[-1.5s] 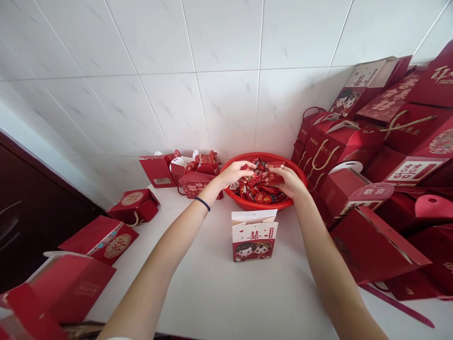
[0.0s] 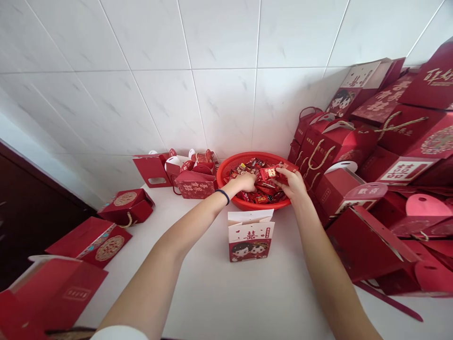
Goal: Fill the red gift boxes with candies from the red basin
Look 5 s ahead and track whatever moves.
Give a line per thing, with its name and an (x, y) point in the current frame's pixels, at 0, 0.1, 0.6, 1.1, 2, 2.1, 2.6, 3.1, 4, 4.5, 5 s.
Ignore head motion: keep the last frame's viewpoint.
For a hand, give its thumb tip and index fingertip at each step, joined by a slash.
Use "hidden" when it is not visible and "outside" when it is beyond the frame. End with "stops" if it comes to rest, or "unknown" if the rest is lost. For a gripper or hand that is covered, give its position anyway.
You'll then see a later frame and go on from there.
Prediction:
red and white gift box with cartoon couple: (250, 238) (250, 238) (250, 238) (250, 238) (250, 229) (250, 228) (247, 229) stops
handful of red wrapped candies: (274, 173) (274, 173) (280, 169) (266, 197) (268, 195) (267, 195) (265, 196) (267, 194) (269, 192) (262, 184) hidden
red and white wrapped candies: hidden hidden (242, 171) (224, 201) (225, 202) (226, 201) (237, 204) (240, 202) hidden hidden hidden
left hand: (254, 192)/(255, 188) (254, 193)/(256, 187) (242, 174)/(245, 173) (218, 198)/(227, 197) (227, 202)/(236, 203) (227, 200)/(236, 201) (240, 207)/(251, 205) (251, 207)/(255, 202) (244, 204)/(249, 207) (244, 215)/(249, 200) (244, 217)/(249, 201)
right hand: (274, 168)/(281, 166) (275, 168)/(281, 166) (278, 164)/(283, 162) (256, 197)/(264, 205) (257, 204)/(269, 205) (257, 202)/(268, 204) (255, 203)/(264, 205) (255, 204)/(264, 205) (256, 202)/(271, 202) (259, 177)/(262, 180) (252, 198)/(250, 199)

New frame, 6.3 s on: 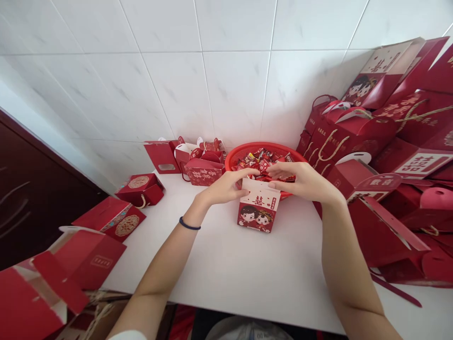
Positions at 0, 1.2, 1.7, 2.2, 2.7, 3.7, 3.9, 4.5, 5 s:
red and white gift box with cartoon couple: (258, 207) (323, 231) (342, 234) (353, 234) stops
red floral gift box with gold characters: (205, 173) (205, 173) (205, 173) (209, 174) (207, 182) (234, 215) (233, 218) (238, 221) (238, 221)
left hand: (248, 192)/(259, 177) (257, 193)/(259, 190) (256, 190)/(257, 188) (212, 172)/(222, 164) (206, 172)/(206, 176) (236, 198)/(237, 196) (239, 195)/(240, 195) (240, 181)/(247, 189) (248, 168)/(249, 169)
right hand: (268, 183)/(264, 177) (345, 220)/(345, 226) (358, 223)/(369, 226) (275, 209)/(275, 206) (238, 202)/(236, 195) (238, 221)/(237, 205) (246, 208)/(242, 194) (271, 176)/(270, 176) (284, 157)/(282, 163)

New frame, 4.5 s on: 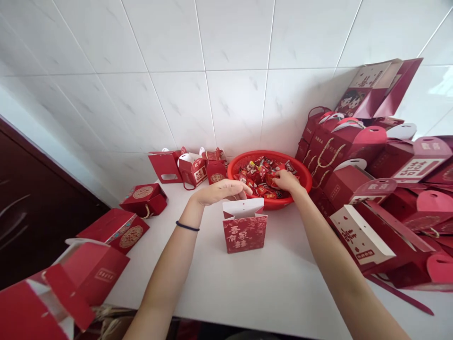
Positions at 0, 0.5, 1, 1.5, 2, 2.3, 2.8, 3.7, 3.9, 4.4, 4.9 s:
handful of red and yellow wrapped candies: hidden (281, 167) (289, 164) (289, 165) stops
left hand: (246, 189)/(251, 197) (251, 176)/(252, 177) (262, 178)/(268, 171) (261, 188)/(268, 185) (273, 178)/(268, 178) (281, 158)/(277, 165) (269, 198)/(267, 197) (265, 200)/(270, 202) (265, 197)/(266, 199) (263, 193)/(268, 197) (261, 178)/(263, 180)
right hand: (273, 183)/(272, 183) (284, 164)/(284, 170) (285, 163)/(288, 163) (285, 165)/(287, 163) (283, 162)/(285, 161) (282, 163)/(284, 161) (284, 163)/(288, 162) stops

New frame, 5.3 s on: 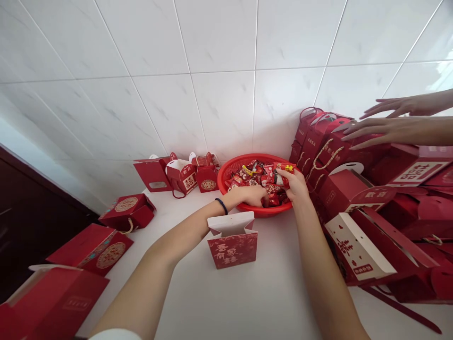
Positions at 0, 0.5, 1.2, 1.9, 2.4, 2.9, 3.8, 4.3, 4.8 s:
red floral gift box with gold characters: (232, 244) (232, 244) (232, 244) (232, 244) (232, 244) (232, 241) (229, 232) (229, 233) (229, 229)
handful of red and yellow wrapped candies: (283, 174) (283, 173) (277, 174) (269, 177) (275, 172) (269, 171) (229, 198) (222, 209) hidden
left hand: (259, 206)/(266, 211) (259, 192)/(260, 198) (249, 177)/(252, 173) (231, 185)/(239, 179) (230, 186)/(242, 178) (233, 221)/(240, 217) (224, 222)/(229, 203) (226, 224)/(229, 207) (223, 214)/(230, 204)
right hand: (275, 169)/(280, 167) (276, 169)/(280, 166) (267, 171)/(270, 167) (257, 179)/(262, 174) (264, 171)/(266, 168) (259, 173)/(261, 170) (227, 203)/(220, 202) (227, 213)/(216, 212) (240, 199)/(235, 183)

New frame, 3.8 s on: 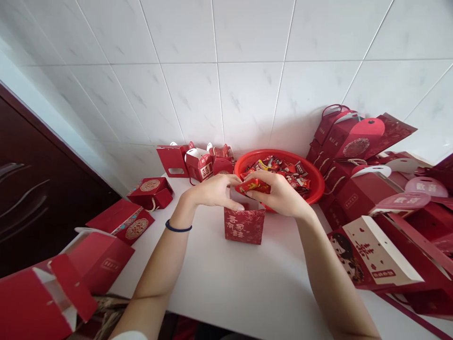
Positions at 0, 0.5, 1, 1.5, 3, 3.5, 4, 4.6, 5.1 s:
red floral gift box with gold characters: (244, 221) (245, 222) (246, 218) (257, 220) hidden outside hidden hidden hidden
red gift box with rounded flaps: (222, 165) (222, 165) (222, 165) (222, 165) (222, 165) (222, 165) (224, 169) (233, 199) (245, 209)
handful of red and yellow wrapped candies: (253, 187) (244, 197) hidden hidden hidden hidden hidden hidden hidden
left hand: (245, 210)/(248, 193) (247, 212)/(249, 196) (244, 202)/(250, 194) (257, 202)/(255, 203) (258, 207)/(261, 201) (238, 179)/(239, 174) (218, 169)/(223, 156) (222, 180)/(222, 185) (230, 206)/(224, 208)
right hand: (251, 191)/(244, 190) (249, 202)/(238, 199) (264, 189)/(259, 174) (267, 197)/(270, 208) unknown

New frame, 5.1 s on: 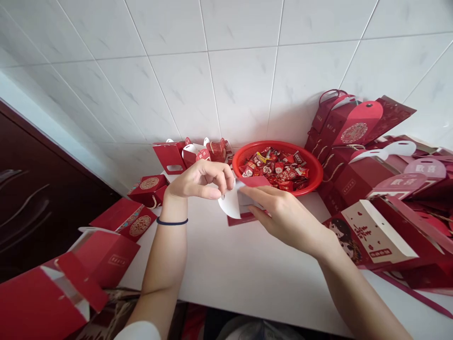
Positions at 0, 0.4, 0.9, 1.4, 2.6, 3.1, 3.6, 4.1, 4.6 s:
red gift box with rounded flaps: (243, 200) (245, 213) (252, 216) (264, 221) (275, 226) (272, 223) stops
small bunch of red wrapped candies: hidden hidden hidden hidden hidden (271, 158) (291, 161) (284, 160) (298, 160)
left hand: (227, 198)/(222, 199) (233, 213)/(242, 210) (225, 210)/(244, 208) (253, 231)/(257, 231) (268, 234)/(278, 223) (254, 167)/(256, 168) (262, 175)/(266, 169) (270, 158)/(269, 151) (268, 178)/(281, 174)
right hand: (258, 203)/(240, 201) (253, 221)/(247, 222) (265, 211)/(261, 212) (277, 219)/(259, 194) (272, 168)/(266, 165) (266, 158)/(268, 163) (286, 150)/(285, 154) (282, 153)/(284, 156) (303, 143)/(304, 150)

